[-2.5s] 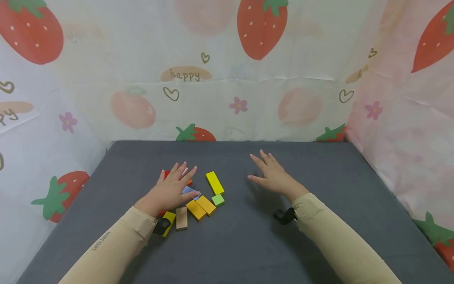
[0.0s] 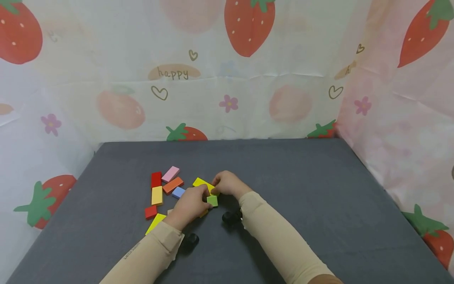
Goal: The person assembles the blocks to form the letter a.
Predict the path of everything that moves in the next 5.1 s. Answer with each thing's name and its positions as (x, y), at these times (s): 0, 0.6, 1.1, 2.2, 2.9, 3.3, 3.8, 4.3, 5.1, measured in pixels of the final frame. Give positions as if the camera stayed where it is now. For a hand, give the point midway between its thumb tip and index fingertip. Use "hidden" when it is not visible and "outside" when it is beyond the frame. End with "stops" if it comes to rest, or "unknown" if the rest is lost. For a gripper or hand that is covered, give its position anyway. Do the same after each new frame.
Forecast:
long yellow block: (204, 186) (211, 185) (229, 171) (263, 165) (264, 174) (259, 178) (260, 179) (257, 183) (258, 186)
small green block: (212, 201) (212, 200) (218, 191) (256, 196) (260, 195) (261, 197) (261, 198) (260, 202) (260, 203)
left hand: (210, 198) (210, 198) (215, 188) (250, 192) (253, 191) (252, 193) (254, 195) stops
right hand: (209, 186) (216, 186) (231, 175) (258, 166) (260, 175) (256, 179) (257, 178) (255, 183) (256, 186)

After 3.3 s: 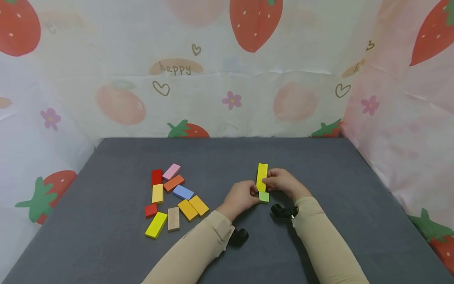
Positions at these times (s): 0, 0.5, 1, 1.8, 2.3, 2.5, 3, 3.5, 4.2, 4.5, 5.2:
left hand: (254, 193) (256, 195) (256, 198) (258, 197) (258, 196) (257, 195) (257, 195) (225, 181) (202, 194) (202, 198) (205, 200)

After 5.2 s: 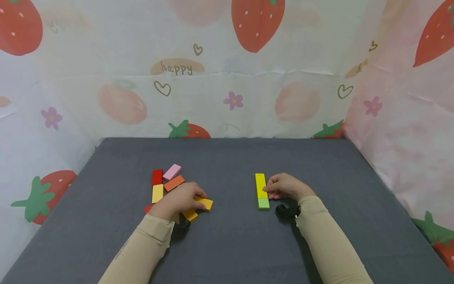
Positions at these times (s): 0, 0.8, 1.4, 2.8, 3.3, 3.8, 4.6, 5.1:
yellow-orange block: (204, 204) (209, 205) (220, 191) (242, 176) (244, 172) stops
left hand: (206, 201) (210, 202) (221, 186) (237, 172) stops

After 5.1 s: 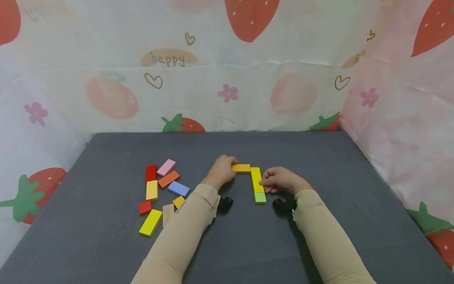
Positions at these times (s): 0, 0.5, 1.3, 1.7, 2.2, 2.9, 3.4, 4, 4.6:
blue block: (179, 189) (179, 189) (179, 189) (179, 189) (180, 189) (178, 189) (185, 182) (201, 168) (214, 166)
left hand: (232, 166) (231, 166) (194, 168) (182, 178) (180, 184) (178, 186) (185, 183) (200, 168) (211, 163)

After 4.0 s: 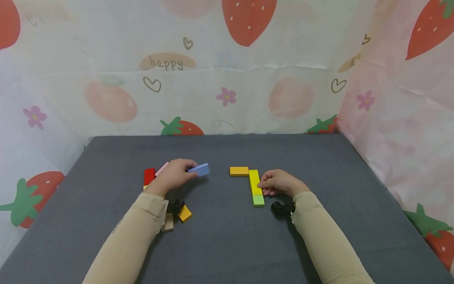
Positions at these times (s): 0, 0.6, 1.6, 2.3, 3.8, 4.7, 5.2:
blue block: (199, 170) (212, 168) (216, 171) (221, 171) stops
left hand: (199, 171) (209, 166) (212, 168) (217, 169) (202, 169) (188, 193) (184, 199)

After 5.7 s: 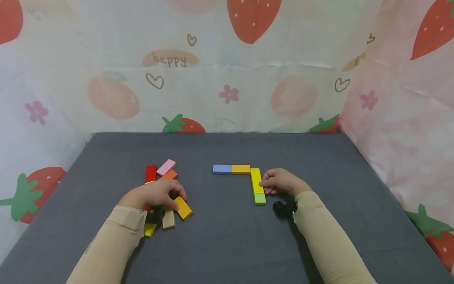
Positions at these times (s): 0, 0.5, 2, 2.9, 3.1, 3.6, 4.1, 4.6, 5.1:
yellow-orange block: (182, 207) (184, 202) (227, 185) (263, 212) stops
left hand: (183, 200) (182, 199) (225, 184) (259, 208) (259, 210) (258, 210) (256, 212) (263, 216) (263, 214)

